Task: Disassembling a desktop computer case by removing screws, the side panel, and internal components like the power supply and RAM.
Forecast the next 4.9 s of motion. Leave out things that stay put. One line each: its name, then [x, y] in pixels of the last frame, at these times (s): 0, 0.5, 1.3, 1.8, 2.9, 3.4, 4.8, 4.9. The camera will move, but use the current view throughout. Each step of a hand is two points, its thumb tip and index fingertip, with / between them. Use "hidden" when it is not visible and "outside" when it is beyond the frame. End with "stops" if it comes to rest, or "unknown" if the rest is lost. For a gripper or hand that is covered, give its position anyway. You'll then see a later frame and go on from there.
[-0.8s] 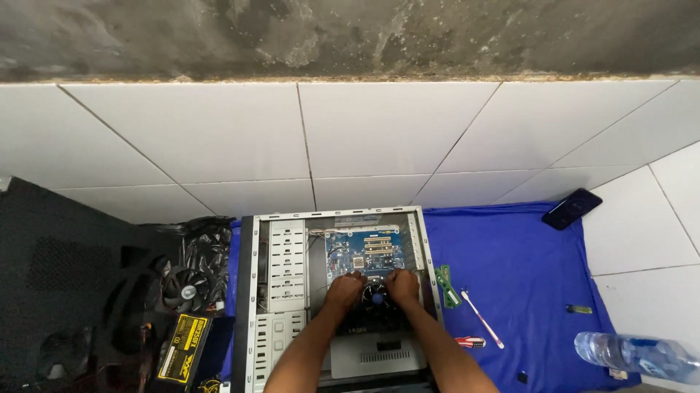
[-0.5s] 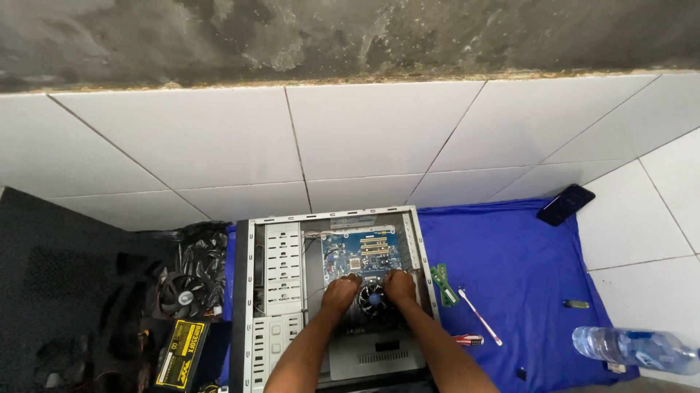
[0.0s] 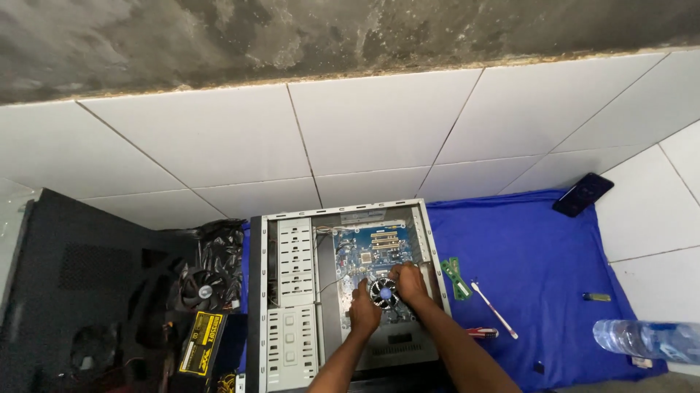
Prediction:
black CPU cooler fan with blue hub: [385, 294] [388, 295] [386, 293] [386, 294] [371, 296] [387, 285] [210, 275] [224, 277]
left hand: [371, 309]/[365, 279] [380, 307]/[386, 288] [378, 312]/[380, 289] [370, 311]/[376, 295] [366, 314]/[362, 304] [390, 305]/[380, 296] [219, 275]/[196, 268] [225, 283]/[204, 265]
right hand: [402, 280]/[389, 280] [398, 294]/[392, 276] [403, 308]/[404, 308] [400, 308]/[401, 302] [407, 320]/[383, 308] [398, 308]/[408, 289] [409, 348]/[412, 322] [422, 348]/[427, 327]

